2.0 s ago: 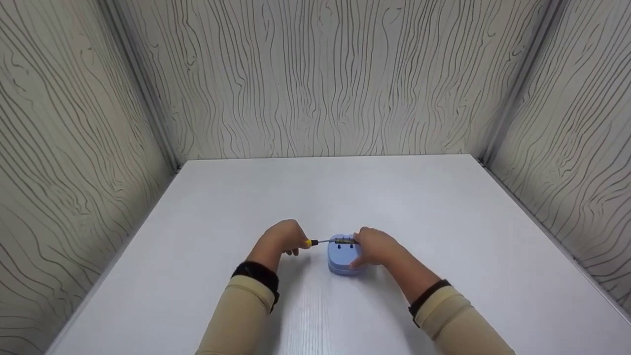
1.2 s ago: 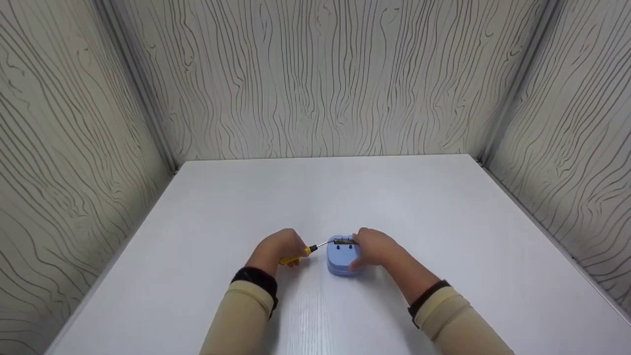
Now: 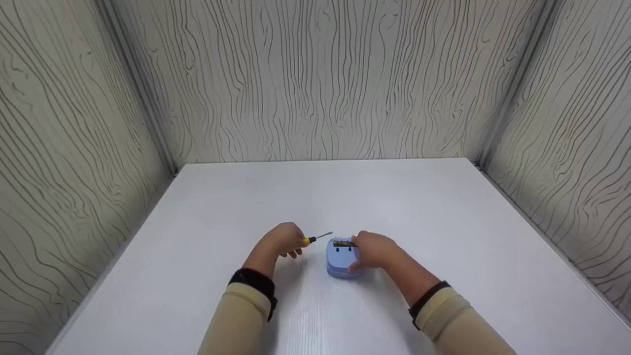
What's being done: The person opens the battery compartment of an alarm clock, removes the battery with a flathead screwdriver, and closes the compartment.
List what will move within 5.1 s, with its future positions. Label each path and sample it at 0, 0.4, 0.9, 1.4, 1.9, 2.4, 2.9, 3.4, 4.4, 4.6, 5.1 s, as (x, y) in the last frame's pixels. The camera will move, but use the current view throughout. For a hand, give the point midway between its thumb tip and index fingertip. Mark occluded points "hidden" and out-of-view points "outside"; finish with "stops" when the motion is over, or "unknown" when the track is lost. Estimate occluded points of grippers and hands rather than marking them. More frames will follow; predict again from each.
yellow-handled flathead screwdriver: (306, 242) (303, 239) (304, 246) (303, 251) (302, 252) (304, 252) (291, 257) (279, 263) stops
left hand: (314, 255) (310, 253) (306, 256) (306, 262) (304, 262) (309, 261) (335, 252) (344, 264) (342, 262) stops
right hand: (358, 263) (358, 263) (357, 263) (357, 264) (358, 264) (357, 263) (358, 263) (358, 264) (353, 248) (348, 248) (345, 252)

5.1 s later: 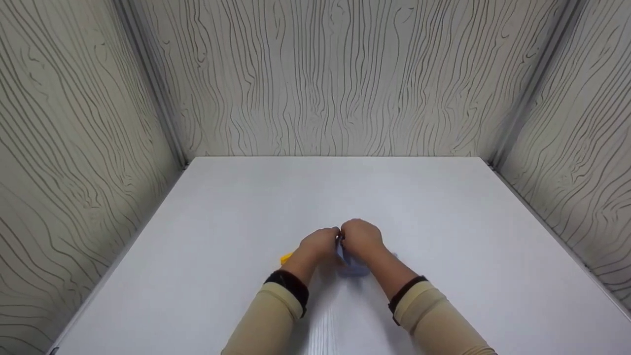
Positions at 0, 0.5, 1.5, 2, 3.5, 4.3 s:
right hand: (353, 249) (352, 247) (350, 244) (350, 244) (400, 239) (414, 238)

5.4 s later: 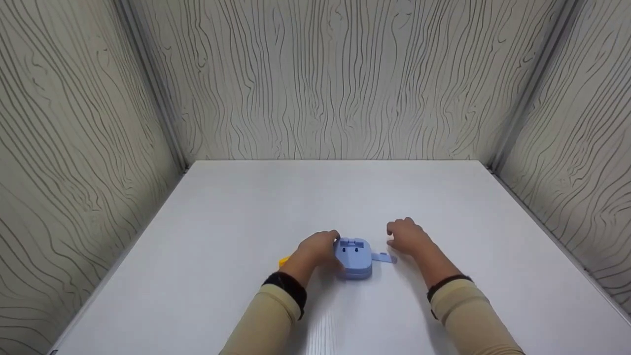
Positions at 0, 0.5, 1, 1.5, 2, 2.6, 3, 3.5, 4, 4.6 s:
light blue battery cover: (385, 257) (383, 258) (382, 257) (376, 238) (355, 238) (350, 242) stops
right hand: (396, 249) (387, 261) (388, 258) (385, 242) (366, 240) (358, 245) (357, 245) (357, 246) (357, 250) (363, 251)

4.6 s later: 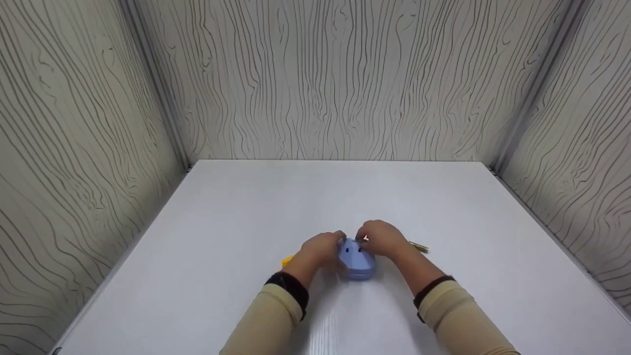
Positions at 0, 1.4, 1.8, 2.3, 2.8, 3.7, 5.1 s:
light blue alarm clock: (356, 259) (354, 258) (354, 259) (353, 257) (355, 248) (354, 251) (355, 235)
left hand: (354, 261) (356, 265) (355, 265) (355, 261) (353, 252) (349, 253) (350, 242)
right hand: (366, 252) (366, 259) (364, 265) (361, 262) (364, 253) (365, 256) (372, 236)

